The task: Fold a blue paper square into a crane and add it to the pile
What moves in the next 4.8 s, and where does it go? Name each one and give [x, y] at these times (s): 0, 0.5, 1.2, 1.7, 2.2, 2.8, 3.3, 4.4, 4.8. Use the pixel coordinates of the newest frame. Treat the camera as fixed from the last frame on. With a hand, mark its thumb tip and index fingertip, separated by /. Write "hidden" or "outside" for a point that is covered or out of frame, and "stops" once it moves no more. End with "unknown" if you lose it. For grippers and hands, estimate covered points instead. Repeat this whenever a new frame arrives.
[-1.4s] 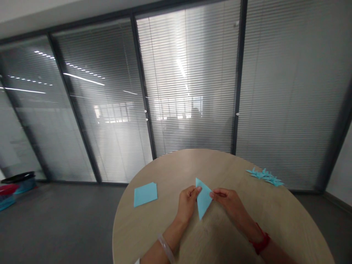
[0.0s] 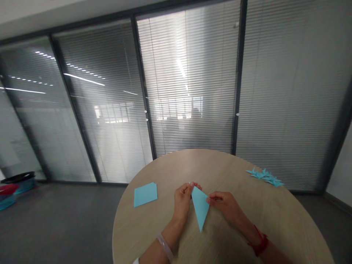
blue origami paper sheet: [200, 205] [200, 206] [201, 201] [201, 198] [203, 195] [211, 201] [213, 204] [212, 207] [211, 207]
left hand: [195, 182]/[199, 188] [191, 181]/[197, 188] [183, 179]/[185, 180] [199, 188]/[202, 192] [206, 196]/[206, 200] [212, 199]/[216, 203] [213, 200]/[216, 205] [212, 203]/[210, 211] [211, 203]/[209, 211]
right hand: [207, 199]/[206, 203] [207, 199]/[205, 203] [209, 197]/[208, 201] [212, 197]/[204, 189] [206, 199]/[205, 202] [211, 193]/[212, 196] [211, 194]/[210, 190] [210, 193]/[208, 192] [210, 193]/[209, 193]

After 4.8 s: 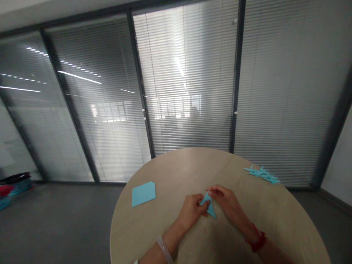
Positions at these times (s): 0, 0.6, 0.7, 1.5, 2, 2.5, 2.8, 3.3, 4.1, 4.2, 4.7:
blue origami paper sheet: [210, 205] [213, 197] [213, 197] [210, 193] [203, 193] [202, 196] [203, 197] [204, 195] [206, 192] stops
left hand: [209, 202]/[208, 210] [210, 200]/[207, 198] [210, 200]/[207, 198] [205, 192]/[197, 185] [198, 188]/[194, 181] [200, 190]/[198, 184] [200, 189]/[198, 185] [202, 189]/[203, 196] [201, 189]/[199, 198] [201, 189]/[198, 199] [201, 190]/[196, 203]
right hand: [208, 191]/[207, 192] [215, 185]/[213, 186] [215, 184]/[213, 185] [215, 184]/[214, 184] [210, 189]/[210, 189] [207, 192]/[206, 194] [206, 194]/[204, 196] [208, 192]/[207, 194] [211, 190]/[210, 192] stops

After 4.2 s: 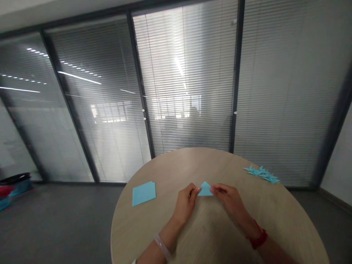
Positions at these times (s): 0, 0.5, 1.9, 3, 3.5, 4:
blue origami paper sheet: [205, 190] [206, 189] [212, 199] [211, 193] [205, 189] [201, 189]
left hand: [200, 188]/[198, 198] [201, 189]/[195, 202] [208, 202]/[209, 197] [207, 196]/[208, 195] [201, 189]/[205, 196] [201, 189]/[202, 194]
right hand: [210, 188]/[209, 190] [211, 188]/[210, 190] [209, 190]/[209, 196] [212, 188]/[206, 185] [214, 189]/[210, 183] [207, 197]/[203, 192]

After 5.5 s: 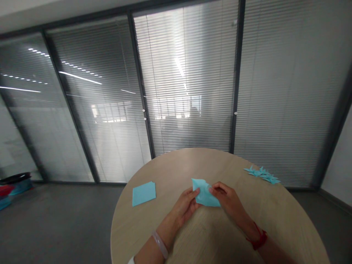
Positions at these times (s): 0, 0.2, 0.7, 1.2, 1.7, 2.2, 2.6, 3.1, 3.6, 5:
blue origami paper sheet: [204, 194] [205, 195] [203, 197] [200, 200] [200, 196] [202, 196] [204, 193] [203, 191] [203, 189] [210, 179]
left hand: [201, 189]/[205, 190] [200, 190]/[203, 190] [200, 192]/[203, 191] [201, 196]/[203, 194] [206, 201]/[209, 200] [199, 187]/[211, 199] [208, 204]/[209, 202] [206, 200]/[207, 200] [207, 197]/[204, 192] [200, 191]/[197, 189]
right hand: [210, 189]/[211, 194] [212, 187]/[213, 191] [211, 195]/[203, 197] [208, 204]/[202, 202] [206, 200]/[206, 201] [209, 196]/[212, 201] [209, 195]/[212, 195] [208, 194]/[212, 184] [207, 194]/[210, 184] [226, 180]/[229, 175]

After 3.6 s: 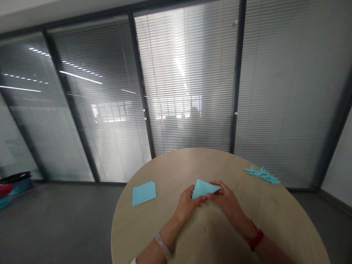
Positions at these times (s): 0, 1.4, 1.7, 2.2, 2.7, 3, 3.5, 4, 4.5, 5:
blue origami paper sheet: [203, 189] [211, 179] [210, 178] [205, 184] [204, 187] [204, 187] [206, 188] [208, 193] [206, 191] [204, 189]
left hand: [207, 198]/[205, 193] [200, 191]/[198, 189] [199, 189]/[196, 188] [200, 190]/[197, 187] [201, 193]/[198, 188] [202, 194]/[199, 189] [200, 191]/[197, 186] [199, 191]/[198, 188] [194, 185]/[194, 186] [191, 183]/[191, 185]
right hand: [207, 194]/[210, 185] [226, 180]/[229, 175] [227, 180]/[229, 176] [218, 184]/[218, 179] [213, 192]/[205, 189] [211, 193]/[205, 191] [211, 191]/[208, 190] [211, 190]/[209, 193] [215, 187]/[214, 189] [219, 183]/[218, 186]

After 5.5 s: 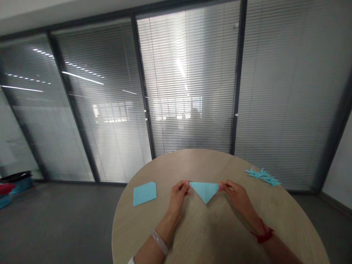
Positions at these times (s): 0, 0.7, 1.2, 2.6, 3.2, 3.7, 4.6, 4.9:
blue origami paper sheet: [205, 191] [199, 193] [202, 194] [202, 197] [201, 212] [205, 192] [207, 185] [207, 185]
left hand: [190, 182]/[192, 184] [196, 184]/[199, 184] [196, 185]/[202, 187] [202, 192]/[200, 198] [199, 186]/[199, 191] [200, 190]/[201, 194] [202, 191]/[201, 195] [199, 188]/[199, 194]
right hand: [220, 183]/[219, 190] [211, 192]/[212, 199] [208, 196]/[206, 196] [206, 201]/[208, 204] [207, 215]/[210, 217] [209, 195]/[211, 200] [213, 188]/[216, 196] [213, 187]/[216, 197]

